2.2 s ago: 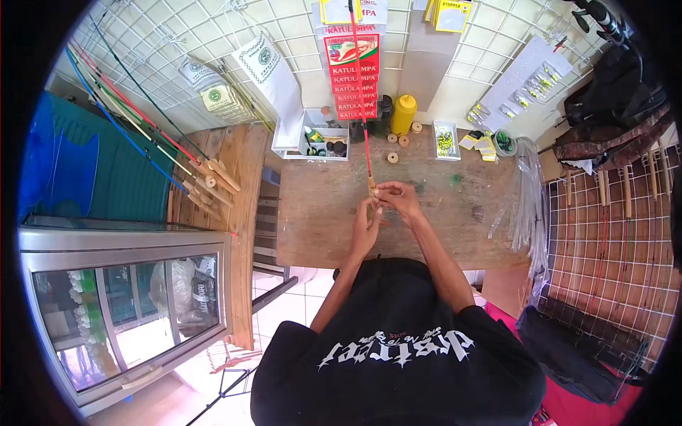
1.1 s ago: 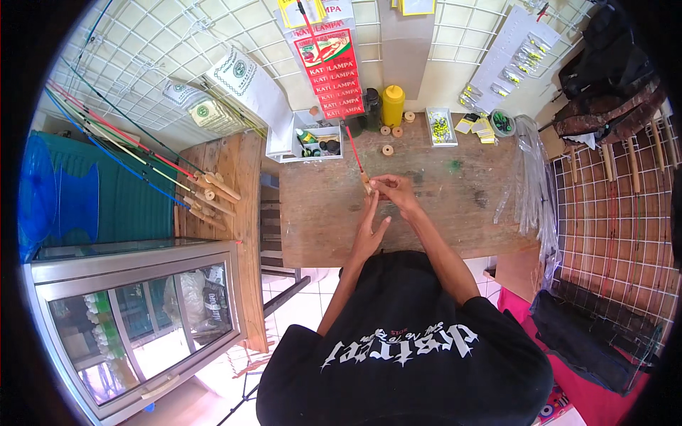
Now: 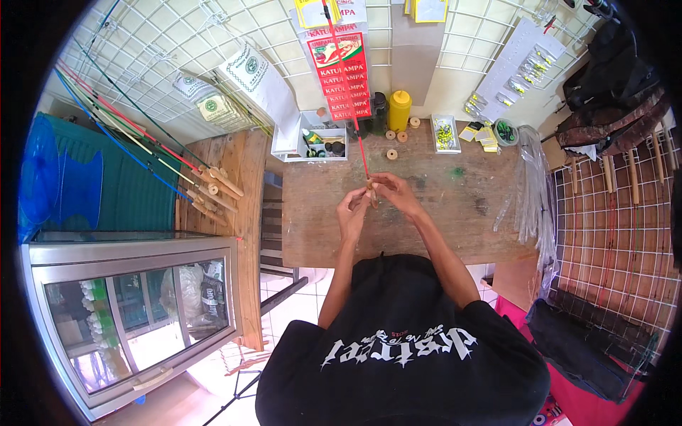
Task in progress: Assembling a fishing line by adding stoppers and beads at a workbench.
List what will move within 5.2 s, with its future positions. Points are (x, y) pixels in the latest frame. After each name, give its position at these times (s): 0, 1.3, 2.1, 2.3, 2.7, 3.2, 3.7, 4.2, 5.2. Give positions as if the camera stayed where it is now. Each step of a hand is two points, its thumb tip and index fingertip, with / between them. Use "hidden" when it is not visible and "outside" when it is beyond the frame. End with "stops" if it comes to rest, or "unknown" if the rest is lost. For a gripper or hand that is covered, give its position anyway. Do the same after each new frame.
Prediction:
red fishing rod with wooden handle: (351, 98) (369, 91) (366, 25) (362, 12) outside outside outside (352, 40) (358, 95)
left hand: (368, 194)/(366, 188) (378, 197)/(371, 192) (372, 189)/(367, 186) (375, 186)/(368, 179) (378, 160)/(370, 147) (382, 163)/(380, 155) (382, 172)/(379, 167) (379, 189)/(369, 178) (388, 200)/(385, 189)
right hand: (376, 185)/(372, 180) (373, 192)/(372, 186) (368, 164)/(368, 153) (369, 141)/(368, 134) (371, 143)/(374, 140) (377, 142)/(375, 136) (377, 151)/(378, 147) (373, 147)/(373, 144) (391, 175)/(390, 164)

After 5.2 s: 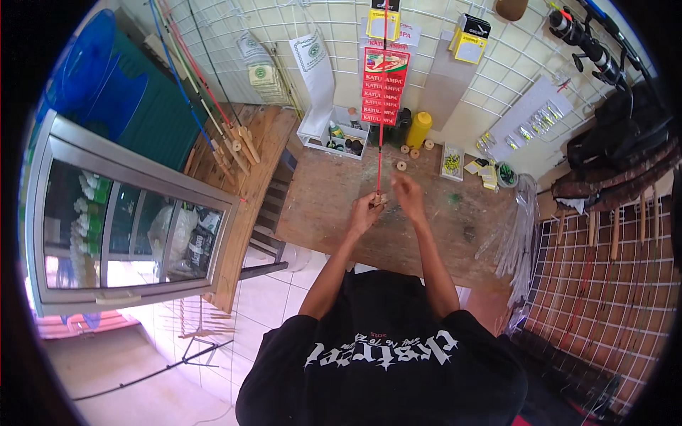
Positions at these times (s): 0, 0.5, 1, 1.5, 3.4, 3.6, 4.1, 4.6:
red fishing rod with wooden handle: (383, 106) (381, 97) (391, 54) (397, 31) outside outside (448, 29) (397, 56)
left hand: (384, 205)/(383, 195) (383, 210)/(384, 204) (381, 209)/(380, 200) (377, 190)/(374, 171) (405, 98)/(403, 90) (404, 112)/(402, 106) (402, 177)/(405, 165) (380, 180)/(383, 172)
right hand: (392, 183)/(394, 174) (390, 195)/(391, 188) (396, 58)/(387, 49) (390, 4)/(392, 3) unknown

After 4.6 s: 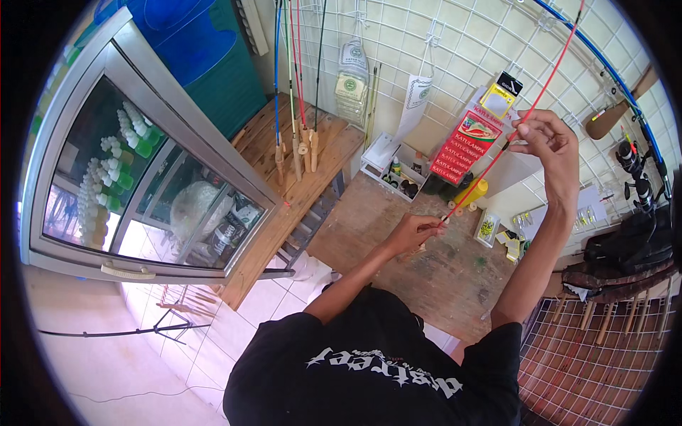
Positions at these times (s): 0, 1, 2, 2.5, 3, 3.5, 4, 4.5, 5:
red fishing rod with wooden handle: (509, 141) (357, 50) outside (347, 32) (338, 50) (336, 58) stops
left hand: (439, 233)/(442, 226) (346, 112)/(347, 105) (341, 102)/(341, 96) (344, 106)/(339, 99) (335, 117)/(328, 108) (349, 145)/(346, 139) (368, 133)/(364, 125) (372, 128)/(370, 124) (366, 132)/(367, 125)
right hand: (522, 128)/(520, 116) (361, 15)/(358, 6) (342, 20)/(344, 12) (379, 68)/(377, 58) (389, 216)/(387, 214) (374, 229)/(372, 227) (379, 234)/(376, 233) (384, 209)/(383, 209) (369, 127)/(374, 115)

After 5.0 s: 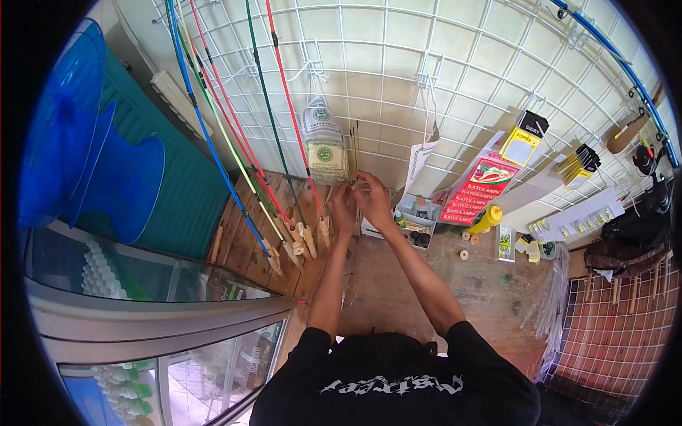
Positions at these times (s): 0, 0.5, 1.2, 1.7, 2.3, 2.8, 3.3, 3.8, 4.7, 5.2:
yellow fishing rod with wooden handle: (356, 176) (351, 193) (356, 204) (356, 210) (355, 222) (358, 239) (360, 268) (380, 299) (456, 318) (498, 306)
left hand: (353, 192)/(351, 183) (350, 207)/(351, 198) (357, 231)/(354, 226) (356, 246)/(352, 239) (348, 264)/(348, 260) (345, 283)/(345, 279) (341, 308)/(340, 302) (349, 337)/(347, 330) (440, 339)/(445, 329) (450, 335)/(453, 324)
right hand: (356, 189)/(357, 172) (353, 202)/(352, 192) (357, 199)/(355, 196) (361, 205)/(357, 201) (362, 229)/(356, 221) (381, 241)/(372, 232) (390, 275)/(380, 265) (431, 328)/(420, 312) (467, 344)/(462, 336) (547, 307)/(549, 279)

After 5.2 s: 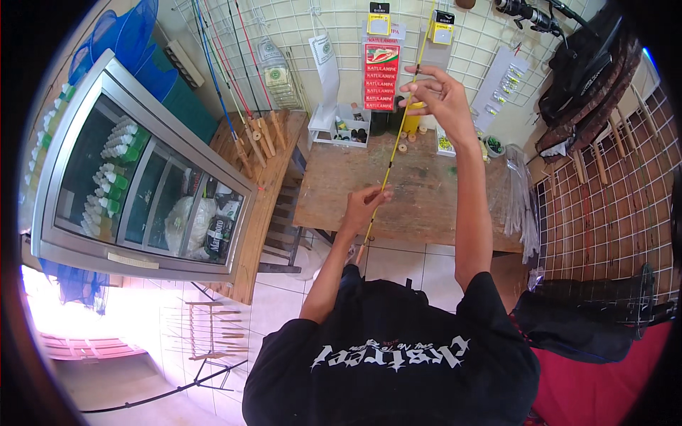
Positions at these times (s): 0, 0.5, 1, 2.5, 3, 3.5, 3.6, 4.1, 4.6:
yellow fishing rod with wooden handle: (401, 130) (400, 124) (396, 108) (394, 62) (387, 64) (388, 68) (388, 66) (392, 66) (396, 66)
left hand: (386, 195)/(389, 188) (382, 193)/(385, 189) (386, 149)/(388, 144) (375, 161)/(376, 156) (378, 163)/(380, 157) (383, 167)/(385, 165) (383, 161)/(383, 159) (385, 155)/(386, 153) (387, 153)/(389, 149)
right hand: (412, 85)/(408, 71) (415, 77)/(410, 68) (382, 185)/(377, 173) (375, 143)/(376, 137) (378, 142)/(378, 138) (383, 143)/(381, 142) (382, 142)/(381, 141) (387, 141)/(387, 136) (392, 140)/(393, 132)

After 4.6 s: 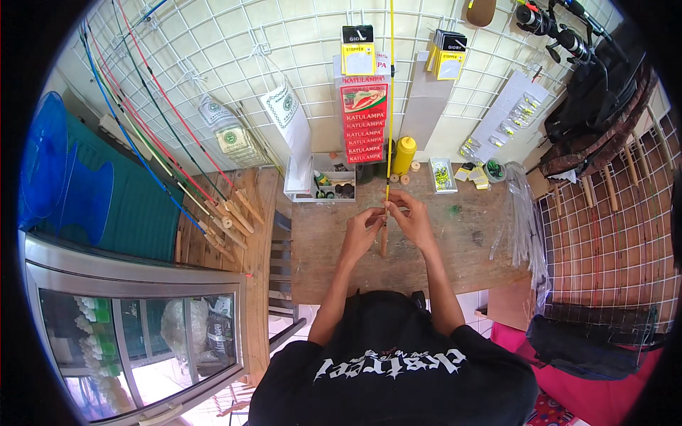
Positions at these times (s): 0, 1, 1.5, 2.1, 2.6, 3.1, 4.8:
small wooden line spool: (404, 179) (404, 179) (404, 179) (404, 179) (405, 180) (408, 185) (412, 242)
left hand: (383, 218)/(384, 211) (365, 216)/(365, 214) (368, 257)/(364, 248) (369, 275)/(361, 266) (372, 284)/(366, 265) (371, 284)/(366, 261) (402, 252)/(397, 237)
right hand: (389, 204)/(387, 191) (416, 218)/(414, 214) (395, 211)/(393, 198) (398, 201)/(393, 188) (406, 194)/(404, 177) (402, 189)/(403, 181) (405, 243)/(402, 240)

